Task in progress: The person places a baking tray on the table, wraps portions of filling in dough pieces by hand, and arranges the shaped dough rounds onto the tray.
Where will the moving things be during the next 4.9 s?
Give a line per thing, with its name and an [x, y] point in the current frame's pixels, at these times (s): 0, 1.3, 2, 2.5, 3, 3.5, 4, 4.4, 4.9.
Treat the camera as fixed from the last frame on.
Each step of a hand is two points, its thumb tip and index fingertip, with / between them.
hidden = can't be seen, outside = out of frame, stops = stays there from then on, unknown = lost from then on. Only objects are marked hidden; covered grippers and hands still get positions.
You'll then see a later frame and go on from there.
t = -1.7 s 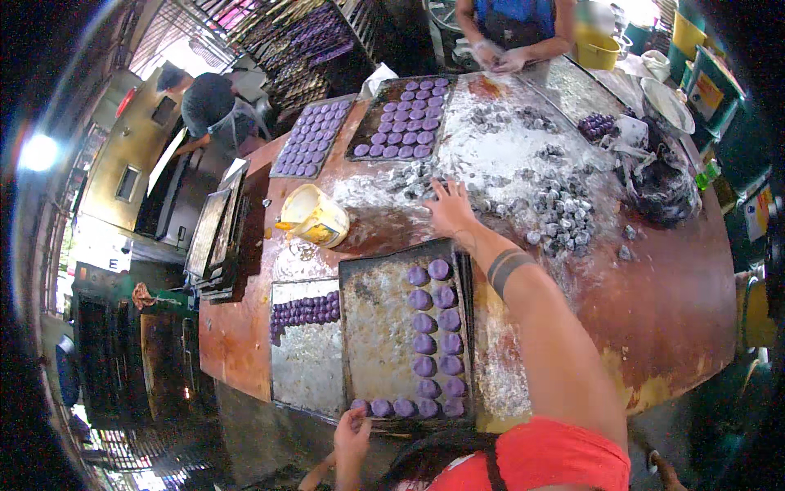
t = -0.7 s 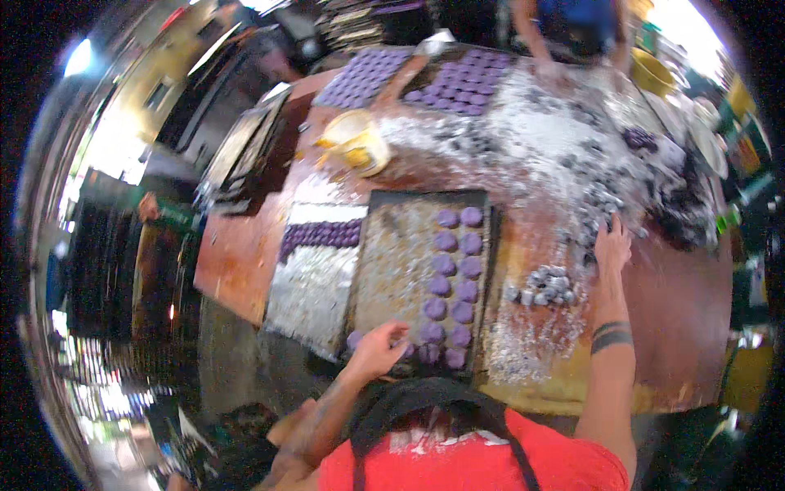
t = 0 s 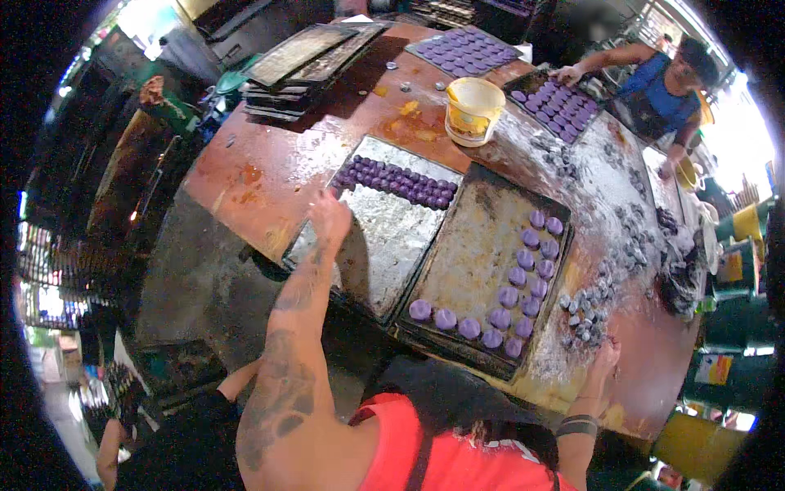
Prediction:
purple dough piece: [608, 342] [525, 268] [509, 293] [480, 303] [472, 306] stops
purple dough piece: hidden hidden hidden hidden hidden hidden [475, 271] [495, 269] [504, 284]
dark purple filling ball: [334, 191] [523, 267] hidden hidden hidden hidden hidden hidden hidden
left hand: [342, 202]/[330, 194] [506, 268]/[509, 251] [511, 282]/[518, 273] [467, 294]/[462, 258] [393, 244]/[394, 237] [348, 203]/[348, 197] [464, 267]/[466, 257] [479, 268]/[480, 259] [502, 282]/[508, 274]
right hand: [606, 336]/[610, 332] [508, 273]/[514, 261] [488, 289]/[504, 269] [481, 305]/[486, 294] [564, 293]/[566, 278] [528, 317]/[530, 322] [476, 280]/[482, 252] [504, 265]/[504, 254] [485, 289]/[492, 269]

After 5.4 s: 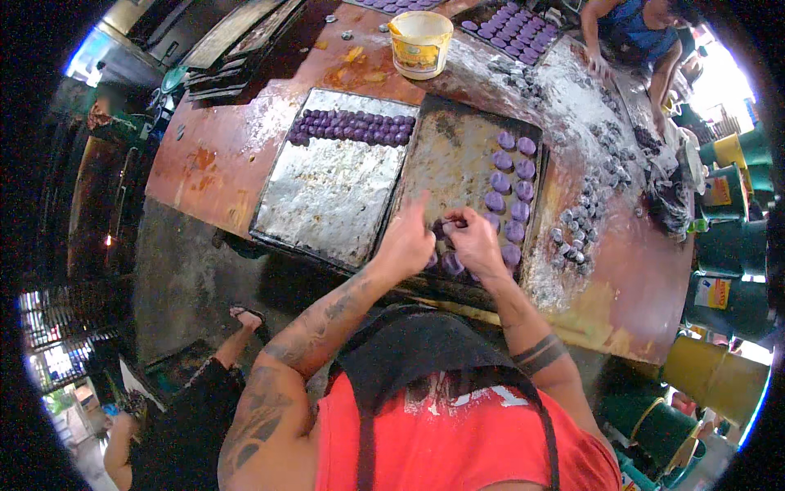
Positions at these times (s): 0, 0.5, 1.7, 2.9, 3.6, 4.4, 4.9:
purple dough piece: hidden hidden [435, 201] [422, 205] [402, 227] stops
purple dough piece: hidden hidden hidden hidden hidden [467, 212] [490, 198]
left hand: [426, 230]/[420, 196] [380, 199]/[384, 183] [427, 202]/[428, 190] [415, 212]/[420, 201] [300, 139]/[293, 134] [468, 215]/[473, 202] [474, 201]/[478, 197]
right hand: [446, 224]/[449, 217] [489, 221]/[485, 200] [438, 210]/[443, 192] [420, 220]/[427, 202] [474, 220]/[479, 204] [482, 223]/[481, 207] [500, 202]/[503, 192]

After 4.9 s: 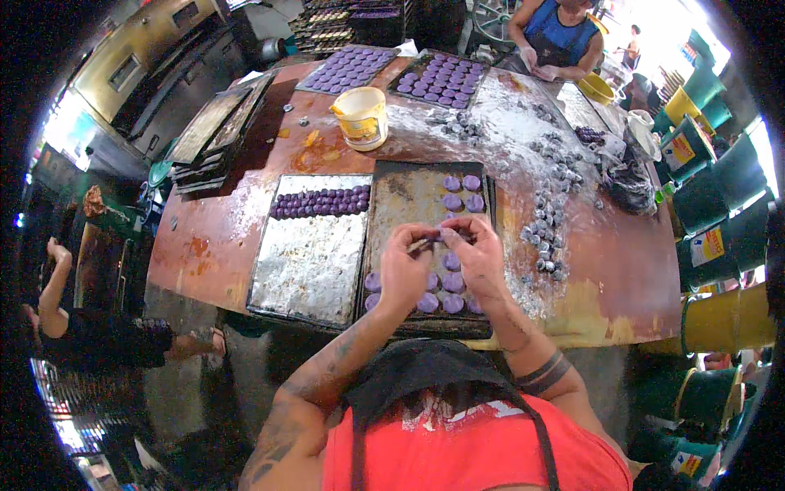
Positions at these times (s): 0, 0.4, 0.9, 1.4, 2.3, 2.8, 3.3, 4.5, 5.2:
silver baking tray: [312, 249] [312, 249] [312, 249] [312, 249] [311, 252] [285, 264] [283, 262] [306, 231] [306, 231]
purple dough piece: [439, 234] [441, 248] [428, 243] [428, 247] [428, 252] [428, 252] [428, 252] [428, 252] hidden
purple dough piece: hidden hidden hidden hidden hidden hidden hidden [539, 269] [416, 247]
dark purple filling ball: hidden hidden hidden hidden hidden hidden hidden [330, 278] [413, 248]
left hand: [427, 241]/[430, 237] [440, 241]/[445, 232] [420, 261]/[407, 231] [322, 333]/[316, 334] [305, 324]/[294, 328] [215, 295]/[205, 289] [239, 309]/[235, 304] [330, 279]/[330, 270] [415, 249]/[417, 241]
right hand: [446, 234]/[447, 225] [427, 260]/[423, 237] [431, 245]/[431, 237] [424, 260]/[428, 244] [434, 263]/[434, 264] [445, 277]/[445, 276] [433, 285]/[432, 283] [537, 263]/[535, 260] [419, 255]/[414, 238]

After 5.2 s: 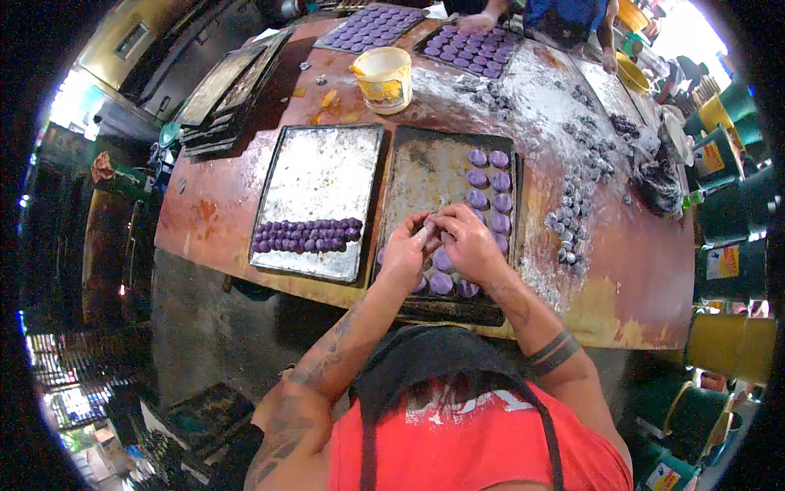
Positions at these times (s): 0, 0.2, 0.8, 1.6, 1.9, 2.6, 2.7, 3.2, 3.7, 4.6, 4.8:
purple dough piece: [433, 226] [442, 220] [429, 203] [423, 232] stops
purple dough piece: hidden hidden hidden hidden hidden [446, 226] [424, 224] [449, 209] [432, 220] [402, 230] [396, 232]
dark purple filling ball: hidden hidden hidden hidden [352, 226] [411, 212] [421, 220] hidden hidden hidden hidden
left hand: [433, 228]/[435, 218] [439, 223]/[438, 209] [426, 198]/[425, 187] [405, 248]/[380, 220] [352, 237]/[348, 224] [407, 212]/[406, 200] [423, 223]/[424, 207] [438, 219]/[438, 204] [432, 217]/[430, 205] [345, 234]/[342, 226] [347, 234]/[348, 229]
right hand: [436, 236]/[432, 217] [443, 228]/[445, 214] [437, 223]/[430, 201] [427, 229]/[429, 221] [426, 255]/[422, 231] [449, 231]/[448, 215] [440, 225]/[436, 211] [439, 215]/[438, 208] [434, 223]/[436, 197] [392, 254]/[394, 228] [441, 228]/[445, 206]

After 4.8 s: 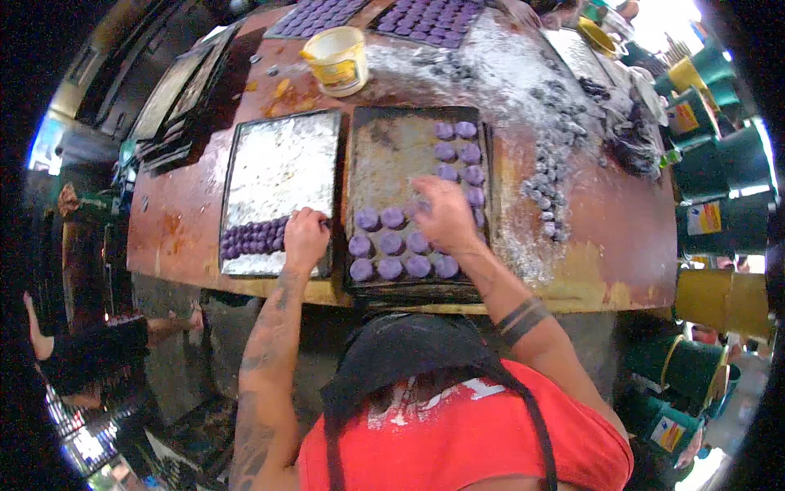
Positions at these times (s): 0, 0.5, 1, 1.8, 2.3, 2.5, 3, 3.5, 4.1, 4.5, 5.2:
purple dough piece: hidden [480, 210] [439, 207] [446, 218] [430, 186] [428, 187] stops
purple dough piece: hidden hidden hidden hidden hidden hidden [536, 195] [404, 199] [420, 177] [432, 191] [429, 168]
dark purple filling ball: [325, 223] [414, 206] [435, 203] hidden hidden hidden hidden hidden hidden hidden hidden
left hand: [320, 224]/[321, 219] [419, 207]/[414, 194] [434, 204]/[434, 192] [446, 223]/[451, 213] [409, 217]/[396, 184] [373, 218]/[367, 203] [320, 213]/[314, 209] [403, 198]/[406, 182] [414, 181]/[411, 167] [429, 202]/[435, 187] [382, 200]/[379, 185]
right hand: [417, 209]/[420, 185] [477, 216]/[483, 202] [441, 217]/[443, 202] [432, 223]/[440, 204] [434, 189]/[434, 178] [421, 207]/[420, 187] [532, 203]/[541, 194] [414, 203]/[405, 186] [430, 185]/[427, 165] [417, 206]/[414, 183] [429, 186]/[430, 155]

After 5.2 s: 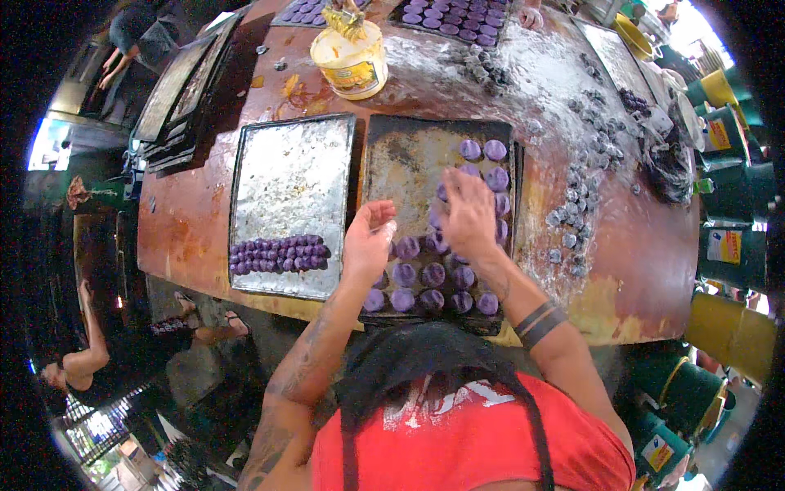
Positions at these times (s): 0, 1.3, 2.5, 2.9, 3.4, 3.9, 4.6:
purple dough piece: hidden [407, 257] [453, 235] [451, 170] [441, 168] stops
purple dough piece: hidden hidden hidden hidden hidden [485, 214] [443, 232]
dark purple filling ball: hidden hidden hidden hidden hidden [354, 219] [440, 234]
left hand: [393, 224]/[390, 206] [412, 237]/[412, 219] [448, 238]/[452, 231] [429, 216]/[414, 173] [401, 262]/[400, 254] [356, 219]/[356, 210] [428, 236]/[430, 221]
right hand: [445, 208]/[448, 174] [426, 247]/[418, 231] [434, 235]/[444, 217] [457, 172]/[458, 162] [509, 173]/[508, 155] [482, 224]/[488, 201] [434, 242]/[436, 223]

